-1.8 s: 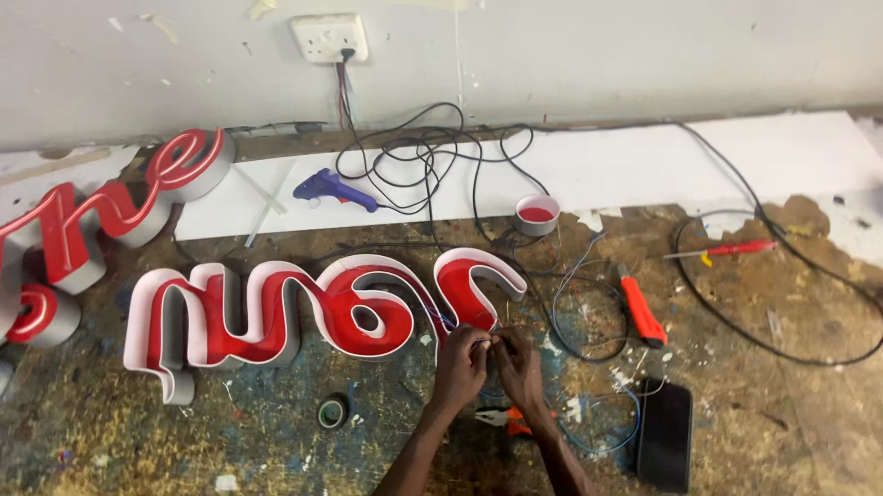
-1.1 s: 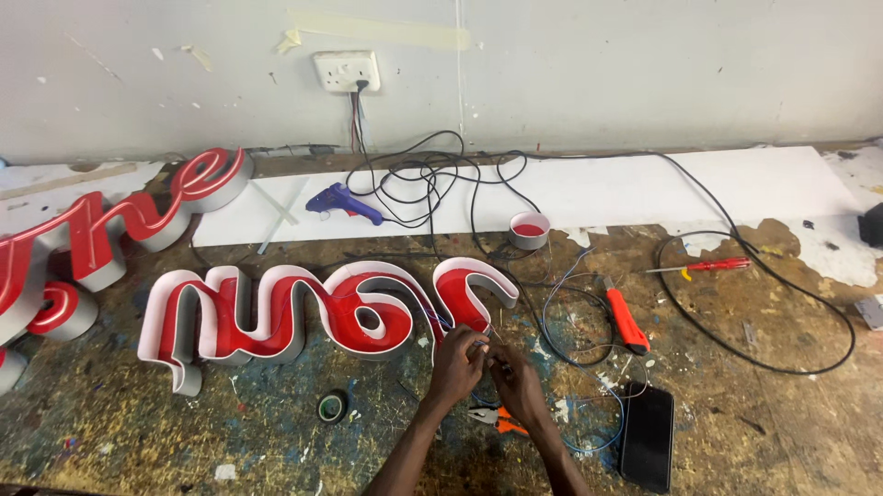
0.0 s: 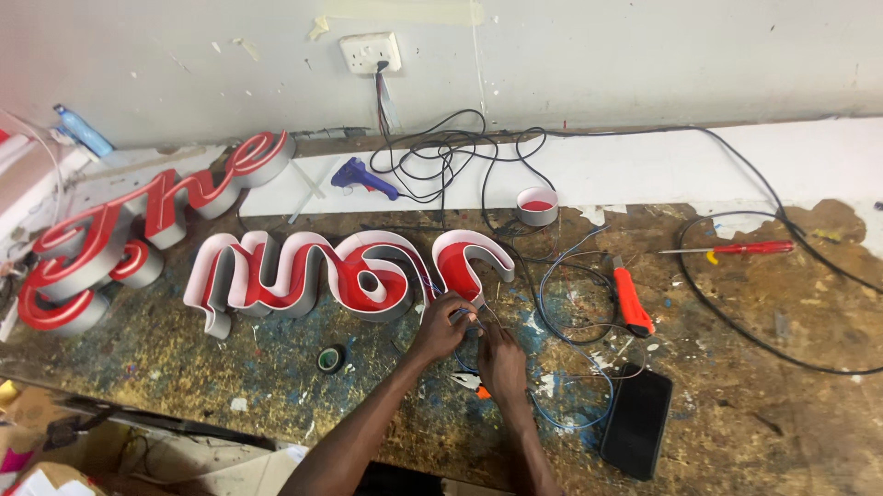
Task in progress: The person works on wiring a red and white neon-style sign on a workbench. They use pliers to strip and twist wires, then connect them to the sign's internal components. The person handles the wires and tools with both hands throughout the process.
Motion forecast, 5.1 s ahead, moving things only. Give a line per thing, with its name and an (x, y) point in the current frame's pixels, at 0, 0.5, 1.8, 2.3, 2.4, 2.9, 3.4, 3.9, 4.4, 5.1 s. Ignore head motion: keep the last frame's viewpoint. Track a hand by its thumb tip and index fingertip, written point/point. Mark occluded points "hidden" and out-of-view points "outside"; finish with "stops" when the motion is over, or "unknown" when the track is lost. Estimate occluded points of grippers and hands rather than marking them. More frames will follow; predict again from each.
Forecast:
thin blue and white wires: (475, 316) (463, 308) (478, 323) (473, 324) (472, 325) (478, 325) (484, 330) (488, 325) (476, 322) (493, 322)
left hand: (474, 313)/(477, 313) (456, 307)/(457, 306) (476, 326)/(478, 325) (473, 322)/(475, 324) (472, 321)/(473, 324) (475, 325)/(479, 325) (482, 325)/(484, 330) (485, 322)/(487, 323) (473, 315)/(472, 320) (493, 314)/(496, 319)
right hand: (483, 333)/(478, 328) (470, 324)/(468, 316) (483, 338)/(480, 324) (479, 332)/(473, 332) (479, 332)/(473, 331) (484, 332)/(483, 327) (488, 337)/(500, 326) (491, 333)/(502, 325) (484, 332)/(500, 309) (497, 339)/(516, 306)

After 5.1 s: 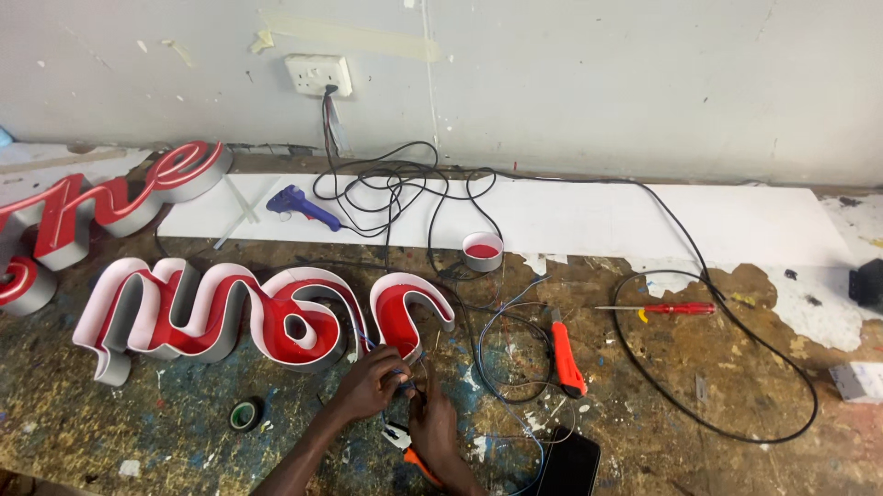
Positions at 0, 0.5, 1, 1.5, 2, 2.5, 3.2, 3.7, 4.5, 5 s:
thin blue and white wires: (407, 379) (404, 373) (404, 344) (397, 360) (398, 371) (393, 370) (390, 368) (388, 378) (382, 366) (395, 370)
left hand: (405, 372)/(409, 375) (401, 366)/(405, 368) (391, 343)/(398, 341) (382, 355)/(385, 360) (379, 371)/(383, 375) (387, 370)/(390, 368) (380, 377)/(393, 364) (375, 370)/(378, 380) (375, 358)/(385, 363) (379, 363)/(390, 364)
right hand: (414, 395)/(430, 356) (413, 384)/(428, 345) (414, 350)/(427, 332) (404, 365)/(406, 359) (406, 381)/(409, 385) (401, 374)/(409, 374) (395, 380)/(394, 373) (400, 384)/(394, 399) (367, 388)/(363, 381) (392, 383)/(389, 364)

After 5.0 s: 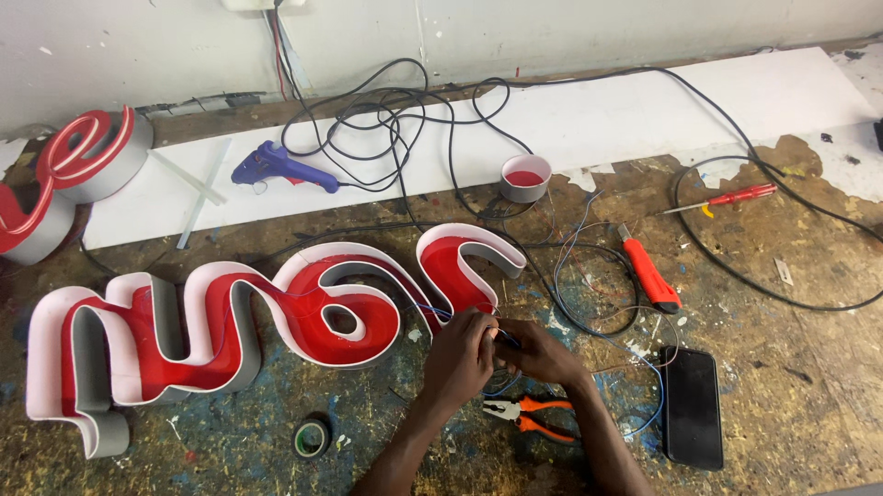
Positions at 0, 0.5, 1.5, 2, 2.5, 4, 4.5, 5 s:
right hand: (490, 346)/(477, 324) (487, 347)/(477, 340) (486, 325)/(479, 318) (502, 340)/(494, 318) (490, 328)/(486, 328) (494, 333)/(486, 334) (491, 335)/(482, 340) (494, 357)/(495, 325)

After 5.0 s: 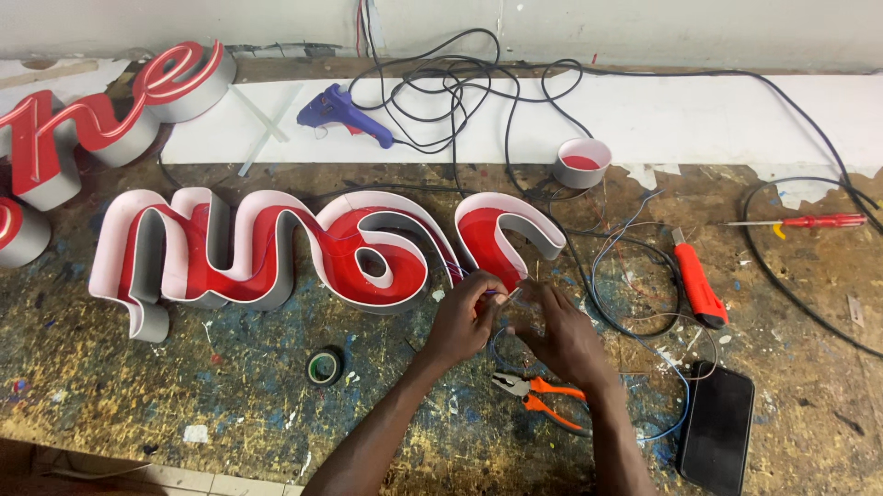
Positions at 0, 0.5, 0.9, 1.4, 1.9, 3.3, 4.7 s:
right hand: (512, 325)/(519, 295) (515, 301)/(510, 302) (520, 298)/(508, 298) (517, 300)/(511, 299) (513, 304)/(502, 308) (521, 297)/(514, 305) (511, 304)/(503, 318)

